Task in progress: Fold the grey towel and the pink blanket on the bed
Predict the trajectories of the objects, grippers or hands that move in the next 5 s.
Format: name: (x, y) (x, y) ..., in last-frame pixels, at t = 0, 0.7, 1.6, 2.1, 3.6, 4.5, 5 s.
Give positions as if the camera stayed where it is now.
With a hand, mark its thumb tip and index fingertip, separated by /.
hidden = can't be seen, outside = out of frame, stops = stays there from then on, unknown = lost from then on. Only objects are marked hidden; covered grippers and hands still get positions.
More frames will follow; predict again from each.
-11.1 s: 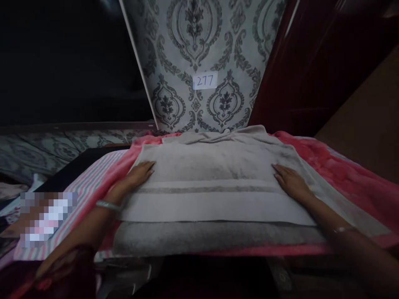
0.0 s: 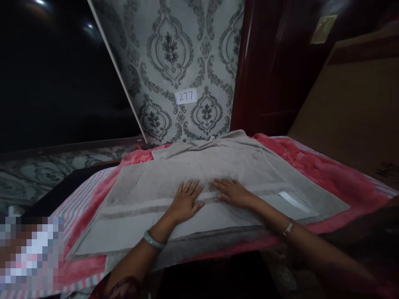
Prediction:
grey striped towel: (199, 189) (203, 186) (201, 185) (196, 188) (194, 187) (195, 185) (191, 185)
left hand: (203, 204)/(203, 187) (171, 185)/(171, 174) (122, 171)/(121, 174) (159, 158)/(159, 152) (197, 175)/(198, 165) (196, 173)/(193, 163) (197, 173)/(194, 163)
right hand: (216, 195)/(211, 183) (221, 182)/(218, 172) (222, 183)/(219, 172) (218, 178)/(216, 168) (259, 144)/(261, 148) unknown

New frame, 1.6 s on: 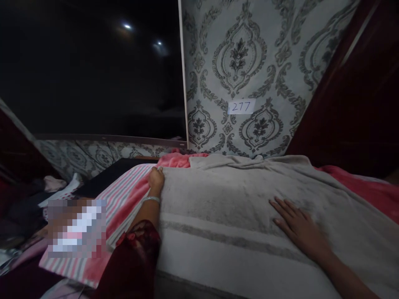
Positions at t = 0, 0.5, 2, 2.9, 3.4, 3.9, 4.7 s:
grey striped towel: (243, 212) (237, 213) (232, 210) (234, 209) (229, 206) (222, 204) (239, 219)
left hand: (161, 168)/(159, 170) (200, 165)/(199, 158) (240, 198)/(241, 185) (239, 194)/(235, 180) (241, 195)/(236, 180) (241, 193)/(237, 180) (269, 285)/(273, 254)
right hand: (274, 220)/(269, 203) (272, 212)/(268, 196) (343, 181)/(344, 187) unknown

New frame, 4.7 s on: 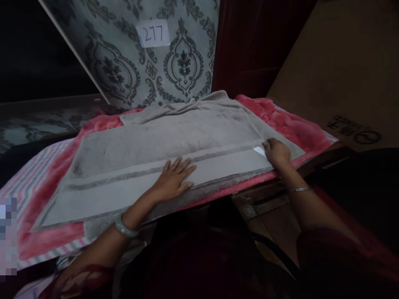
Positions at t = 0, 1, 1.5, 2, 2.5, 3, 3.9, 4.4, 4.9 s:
grey striped towel: (175, 156) (192, 146) (184, 150) (184, 150) (179, 152) (170, 155) (168, 157) (163, 154) (167, 157)
left hand: (192, 182)/(195, 165) (177, 190)/(174, 175) (121, 198)/(108, 187) (67, 207)/(55, 204) (60, 202)/(59, 208) (57, 204)/(60, 207) (60, 207)/(65, 208) (63, 208)/(67, 209) (59, 205)/(63, 208)
right hand: (264, 143)/(266, 141) (211, 173)/(203, 159) unknown

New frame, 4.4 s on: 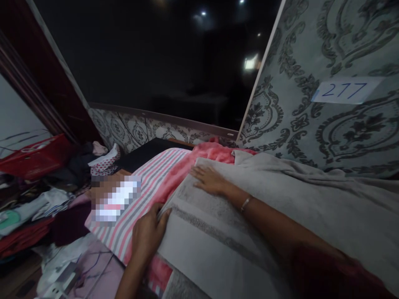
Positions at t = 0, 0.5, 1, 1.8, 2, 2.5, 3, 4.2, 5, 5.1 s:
grey striped towel: (293, 237) (309, 254) (316, 257) (303, 252) (314, 253) (314, 246) (299, 227) (296, 235) (326, 263) (331, 264)
left hand: (166, 211)/(165, 210) (166, 207)/(164, 206) (171, 202)/(164, 198) outside/(324, 290) outside outside outside outside (297, 289)/(293, 247) (293, 293)/(290, 252)
right hand: (191, 188)/(187, 175) (222, 222)/(211, 198) (279, 204)/(271, 185) (329, 216)/(317, 196) (347, 274)/(319, 236) (390, 240)/(373, 215) outside outside outside/(366, 274) outside/(360, 289)

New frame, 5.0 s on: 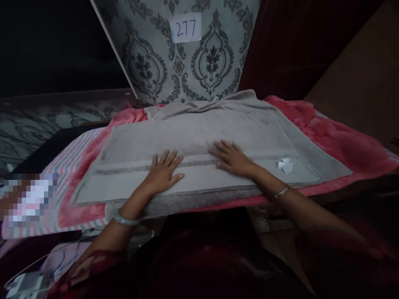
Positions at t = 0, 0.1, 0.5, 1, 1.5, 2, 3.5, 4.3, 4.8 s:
grey striped towel: (193, 154) (195, 153) (208, 150) (201, 152) (195, 153) (195, 151) (217, 151) (214, 149) (223, 151)
left hand: (180, 173)/(181, 156) (180, 176)/(181, 159) (144, 192)/(142, 174) (89, 193)/(87, 185) (83, 195)/(80, 199) (80, 189)/(78, 188) (179, 196)/(193, 173) (188, 188)/(197, 178) (188, 186)/(201, 176)
right hand: (217, 163)/(211, 149) (217, 171)/(210, 157) (237, 193)/(225, 175) (203, 194)/(192, 176) (206, 198)/(193, 182) (206, 200)/(194, 183) (174, 144)/(171, 127) unknown

